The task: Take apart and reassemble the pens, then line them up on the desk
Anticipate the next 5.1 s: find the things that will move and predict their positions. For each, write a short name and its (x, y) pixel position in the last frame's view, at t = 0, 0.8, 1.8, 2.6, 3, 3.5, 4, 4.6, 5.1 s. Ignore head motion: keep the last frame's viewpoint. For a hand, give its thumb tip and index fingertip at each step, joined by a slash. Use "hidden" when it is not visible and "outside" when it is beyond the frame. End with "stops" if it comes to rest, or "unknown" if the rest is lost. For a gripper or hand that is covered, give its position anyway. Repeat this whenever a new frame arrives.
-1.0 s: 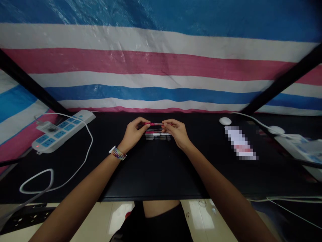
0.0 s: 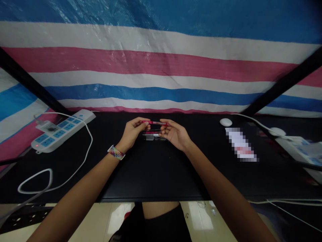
pink pen: (157, 123) (158, 120) (157, 121) (156, 127) (157, 129) stops
left hand: (150, 122)/(150, 120) (150, 122)/(147, 121) (149, 122)/(147, 121) (148, 126)/(150, 126) (148, 128)/(151, 128) (147, 122)/(149, 120) (147, 120)/(151, 119) (147, 122)/(152, 124) (144, 124)/(147, 125)
right hand: (167, 121)/(161, 120) (173, 119)/(167, 116) (173, 119)/(167, 117) (167, 126)/(163, 126) (167, 128)/(164, 128) (170, 123)/(167, 122) (167, 124)/(164, 120) (167, 125)/(163, 123) (172, 123)/(169, 121)

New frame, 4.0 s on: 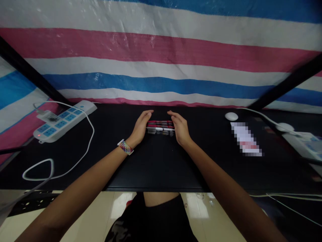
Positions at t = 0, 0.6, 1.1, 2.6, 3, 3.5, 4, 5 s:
left hand: (150, 112)/(154, 112) (149, 114)/(154, 117) (147, 116)/(149, 118) (140, 114)/(140, 109) stops

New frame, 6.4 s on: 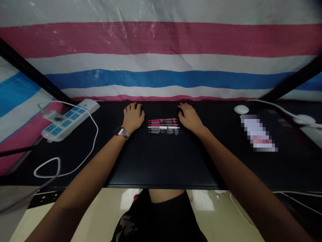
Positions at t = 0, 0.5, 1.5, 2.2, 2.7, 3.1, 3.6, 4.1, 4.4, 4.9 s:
clear pen with gray grip: (163, 132) (163, 132) (163, 132) (163, 132) (159, 135) (163, 130) (165, 110) (164, 110) (164, 110) (166, 113)
left hand: (143, 111)/(143, 106) (149, 108)/(155, 111) (143, 108)/(149, 110) (149, 110)/(153, 113) (149, 110)/(154, 114) (153, 109)/(157, 113) (153, 108)/(154, 113) (152, 108)/(150, 117) (158, 112)/(159, 110) (158, 112)/(159, 120)
right hand: (180, 113)/(175, 107) (176, 112)/(168, 109) (166, 116)/(161, 119) (167, 118)/(163, 120) (157, 135)/(157, 138) (158, 130)/(158, 131) (173, 110)/(173, 110) stops

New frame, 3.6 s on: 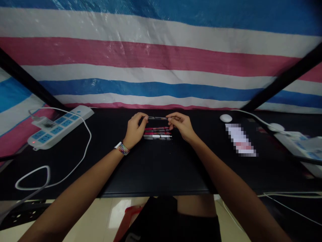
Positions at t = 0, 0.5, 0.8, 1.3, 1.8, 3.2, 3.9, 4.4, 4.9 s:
clear pen with gray grip: (159, 118) (158, 118) (158, 118) (159, 121) (158, 120) (166, 114) (158, 117) stops
left hand: (148, 116)/(148, 120) (146, 116)/(145, 124) (152, 120)/(153, 118) (152, 120)/(153, 127) (150, 119)/(150, 122) (143, 114)/(143, 111) (150, 118)/(148, 117) (148, 117)/(149, 113) (147, 116)/(147, 119)
right hand: (166, 118)/(166, 118) (167, 117)/(167, 115) (167, 118)/(167, 116) (166, 119)/(166, 117) (166, 119)/(166, 117) (173, 114)/(174, 112) (169, 117)/(169, 115) stops

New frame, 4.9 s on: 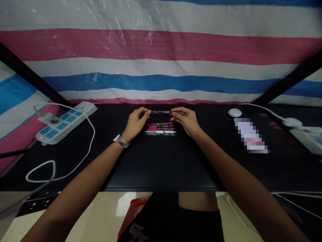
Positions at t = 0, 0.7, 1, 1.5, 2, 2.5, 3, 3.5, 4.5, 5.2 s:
clear pen with gray grip: (161, 112) (161, 113) (161, 111) (161, 111) (162, 110) (162, 110) (162, 109) (161, 109) (159, 121) (159, 122)
left hand: (150, 111)/(150, 114) (153, 114)/(153, 112) (152, 113)/(152, 111) (153, 113)/(153, 110) (153, 112)/(153, 110) (153, 111)/(151, 109) (152, 111)/(150, 109) (152, 111)/(150, 109) (151, 121)/(153, 121) (150, 120)/(152, 122)
right hand: (171, 113)/(171, 111) (173, 113)/(173, 111) (179, 109)/(170, 107) (178, 111)/(172, 108) (178, 109)/(174, 106) (178, 110)/(175, 106) (179, 109)/(174, 105) (178, 110)/(174, 104) (171, 120)/(167, 120) (172, 120)/(168, 122)

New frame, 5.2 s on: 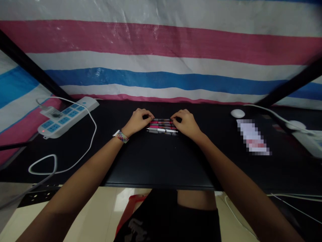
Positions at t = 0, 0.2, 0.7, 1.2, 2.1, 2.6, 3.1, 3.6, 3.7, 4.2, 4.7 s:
clear pen with gray grip: (163, 132) (163, 132) (163, 132) (159, 137) (165, 113) (165, 112) (163, 113) (163, 111) (163, 110) (165, 109) (167, 107)
left hand: (152, 117)/(154, 119) (152, 117)/(154, 119) (151, 115)/(154, 118) (151, 114)/(153, 118) (157, 112)/(156, 113) (157, 113)/(158, 113) (156, 110)/(157, 117) (154, 107)/(153, 115) (156, 110)/(154, 109) (155, 109)/(153, 110) (149, 107)/(149, 106)
right hand: (174, 119)/(170, 120) (174, 119)/(170, 120) (165, 126)/(164, 130) (158, 138)/(160, 136) (174, 112)/(172, 112) (173, 110)/(172, 110) (172, 111)/(171, 110) (174, 109)/(173, 109) (174, 109)/(173, 108) (175, 108)/(174, 108) (178, 107)/(177, 107)

